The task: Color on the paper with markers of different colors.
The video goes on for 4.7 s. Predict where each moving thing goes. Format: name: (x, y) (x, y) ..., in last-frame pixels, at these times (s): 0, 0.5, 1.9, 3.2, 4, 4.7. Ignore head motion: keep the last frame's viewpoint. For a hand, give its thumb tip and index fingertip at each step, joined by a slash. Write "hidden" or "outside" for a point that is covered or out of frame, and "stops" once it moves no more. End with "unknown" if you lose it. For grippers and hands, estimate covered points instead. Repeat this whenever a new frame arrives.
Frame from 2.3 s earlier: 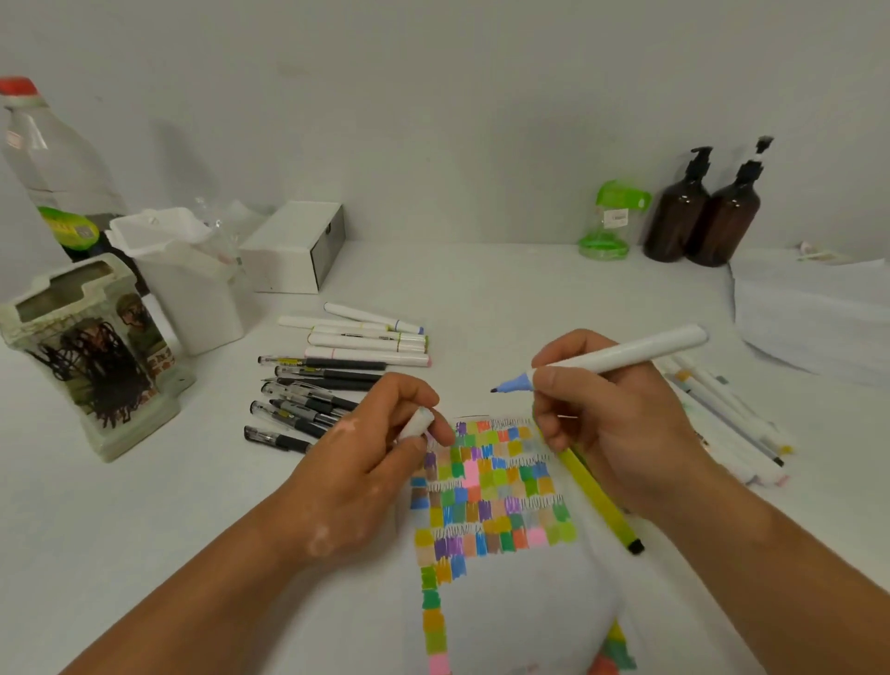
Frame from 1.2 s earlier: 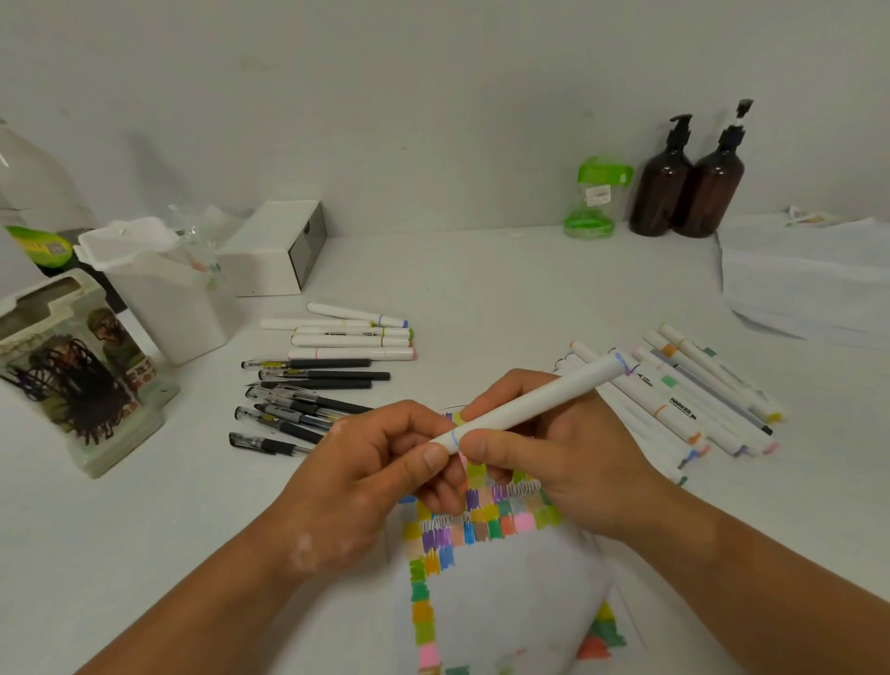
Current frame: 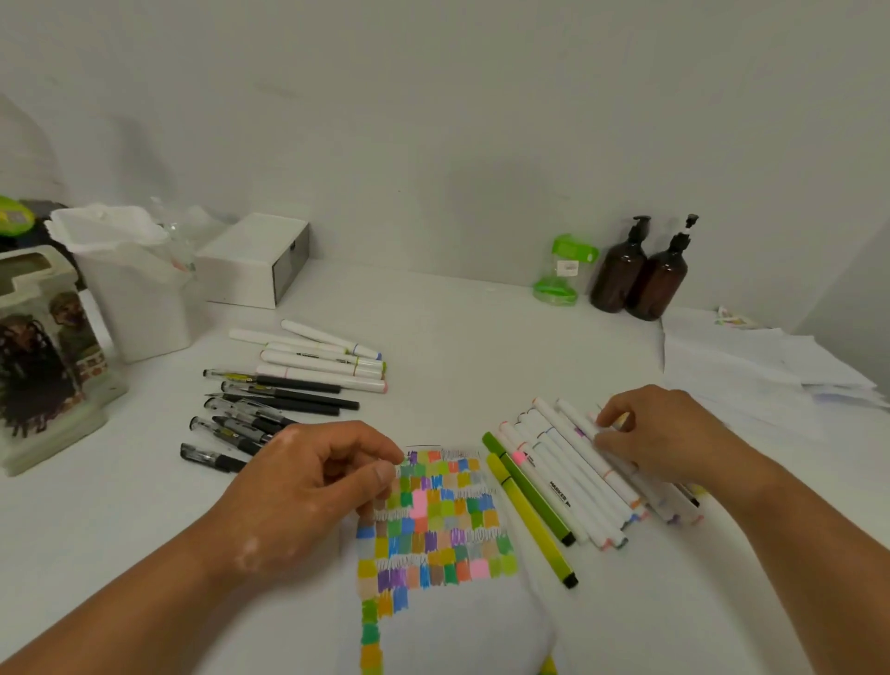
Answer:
white marker with blue tip: (331, 338) (331, 338) (462, 443) (523, 564) (516, 565) (541, 547)
left hand: (387, 470)/(402, 464) (383, 451)/(386, 452) (407, 485)/(417, 475) (427, 567)/(428, 526) stops
right hand: (595, 435)/(595, 426) (393, 341)/(386, 357) (432, 454)/(425, 443) (431, 595)/(438, 593) (436, 596)/(440, 592) (454, 564)/(461, 572)

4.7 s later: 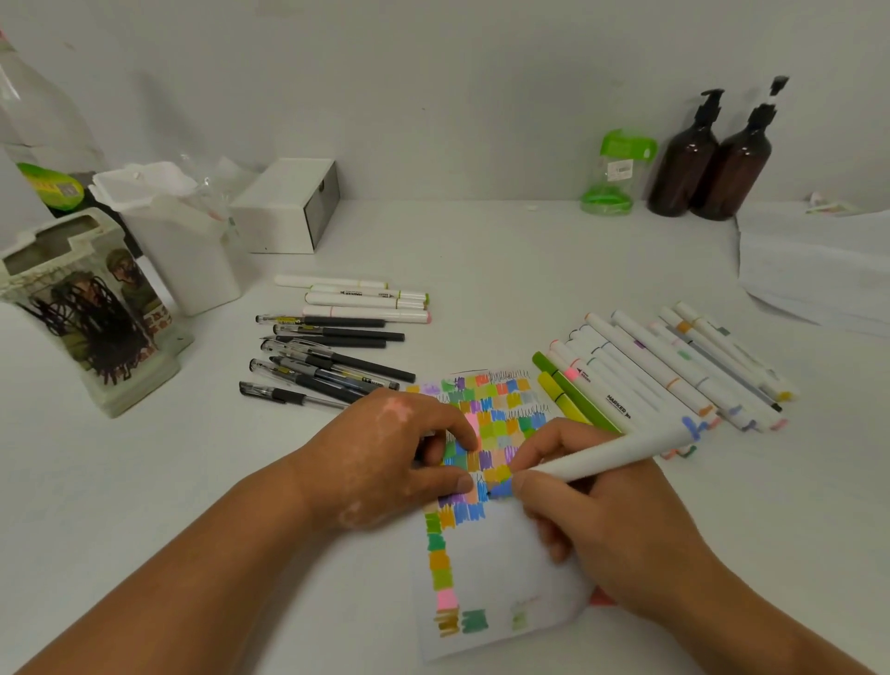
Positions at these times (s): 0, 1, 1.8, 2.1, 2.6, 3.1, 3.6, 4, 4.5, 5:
white marker with blue tip: (598, 458) (592, 346) (546, 370) (503, 360) (644, 315) hidden hidden hidden hidden (673, 362)
white marker with pale yellow tip: (331, 283) (331, 283) (331, 283) (331, 283) (331, 283) (331, 283) (331, 283) (326, 281) (415, 243) (540, 356)
left hand: (477, 480)/(475, 442) (461, 422)/(457, 392) (466, 414)/(479, 396) (431, 382)/(445, 357) (438, 398)/(447, 366) (442, 405)/(450, 387) (431, 380)/(432, 370) (431, 370)/(431, 365) (431, 369)/(433, 362) (475, 418)/(479, 389)
right hand: (508, 475)/(515, 480) (543, 363)/(533, 367) (493, 391)/(492, 379) (571, 340)/(506, 348) (642, 332)/(650, 334) (660, 347)/(662, 338) (411, 267)/(407, 281) (375, 276)/(373, 282) (435, 294)/(435, 284) (502, 398)/(491, 378)

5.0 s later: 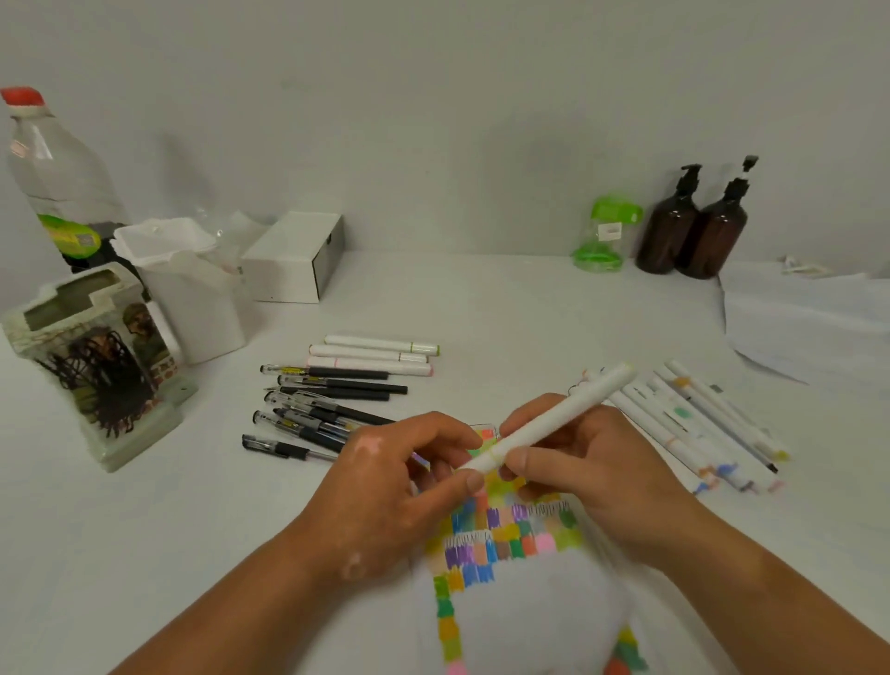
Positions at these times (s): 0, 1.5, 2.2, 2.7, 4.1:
white marker with pale yellow tip: (548, 420) (610, 533) (599, 540) (602, 539) (664, 508)
left hand: (483, 480)/(486, 449) (494, 527)/(491, 504) (494, 534)/(490, 503) (495, 534)/(490, 505) (493, 530)/(492, 490)
right hand: (510, 460)/(498, 439) (521, 557)/(529, 559) (522, 560)/(522, 562) (518, 555)/(518, 557) (568, 521)/(564, 520)

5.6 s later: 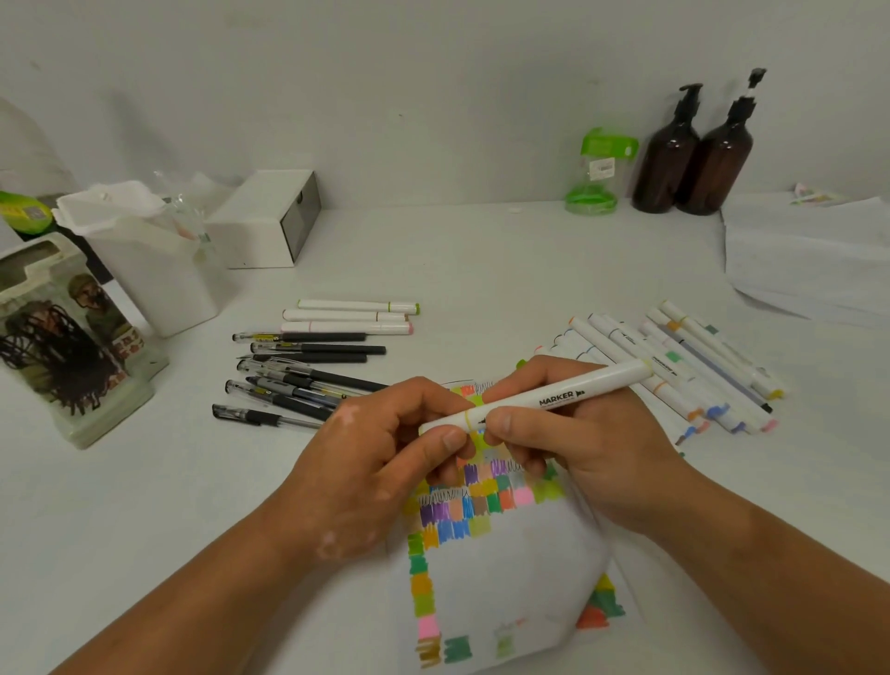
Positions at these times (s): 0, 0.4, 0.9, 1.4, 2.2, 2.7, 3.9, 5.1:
white marker with pale yellow tip: (537, 399) (498, 411) (615, 356) hidden hidden hidden (620, 384) (620, 384)
white marker with green tip: (359, 306) (359, 306) (359, 306) (359, 306) (372, 299) (431, 317) (513, 393) (598, 493)
left hand: (457, 427)/(472, 423) (422, 412)/(439, 382) (424, 422)/(436, 404) (432, 422)/(440, 406) (418, 401)/(422, 393) (423, 401)/(426, 381) (462, 421)/(486, 415) (476, 494)/(480, 466)
right hand: (493, 418)/(492, 409) (565, 357)/(503, 388) (615, 363)/(619, 360) (546, 329)/(548, 330) (426, 293)/(410, 289) (463, 362)/(437, 359) (471, 410)/(484, 400) (521, 515)/(518, 511)

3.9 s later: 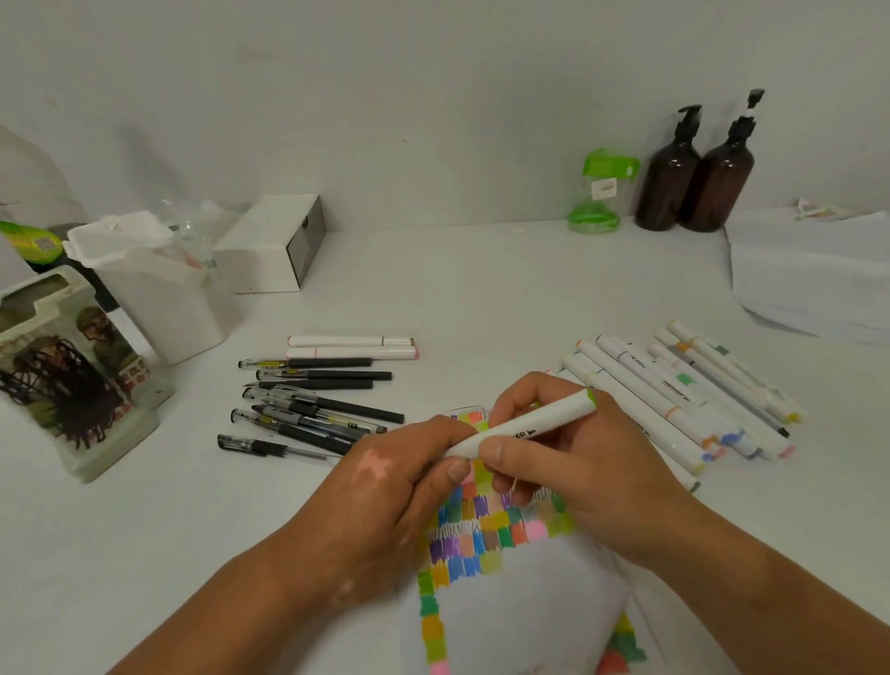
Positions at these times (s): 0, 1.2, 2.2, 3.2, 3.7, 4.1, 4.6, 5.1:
white marker with green tip: (523, 426) (614, 529) (621, 525) (598, 378) (572, 415) (554, 434) (552, 446) (530, 496)
left hand: (472, 454)/(495, 446) (486, 528)/(490, 497) (485, 527)/(490, 500) (445, 459)/(445, 390) (455, 462)/(466, 425) (455, 460)/(477, 438) (457, 453)/(482, 451) (437, 469)/(457, 436)
right hand: (481, 444)/(493, 433) (534, 551)/(531, 548) (536, 541)/(542, 548) (528, 394)/(535, 396) (542, 428)/(530, 425) (510, 448)/(501, 434) (493, 463)/(492, 445) (559, 478)/(505, 458)

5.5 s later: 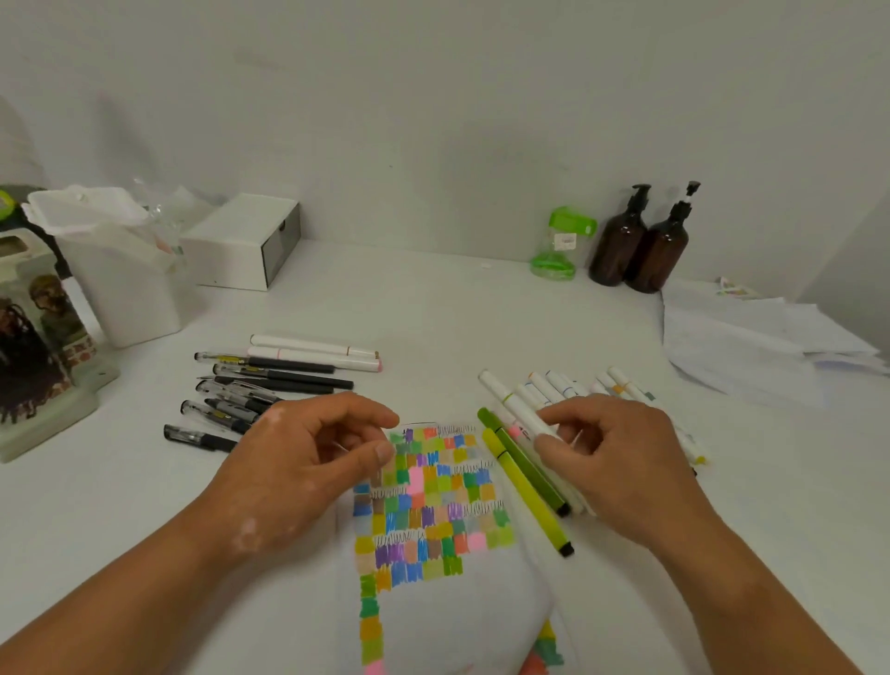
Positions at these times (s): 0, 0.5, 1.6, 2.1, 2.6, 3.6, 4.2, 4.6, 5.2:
white marker with green tip: (530, 422) (537, 451) stops
white marker with brown tip: (314, 347) (314, 347) (357, 304) (491, 423) (476, 439) (587, 552) (571, 561) stops
left hand: (385, 455)/(397, 428) (388, 445)/(391, 435) (378, 427)/(381, 424) (429, 482)/(433, 448) (426, 466)/(449, 455) (437, 543)/(441, 512) stops
right hand: (533, 440)/(535, 431) (529, 427)/(535, 428) (367, 327)/(361, 305) (429, 448)/(465, 455) (463, 435)/(455, 442) (503, 563)/(509, 555) (488, 577)/(491, 576) (487, 580)/(488, 573) (490, 575)/(494, 569)

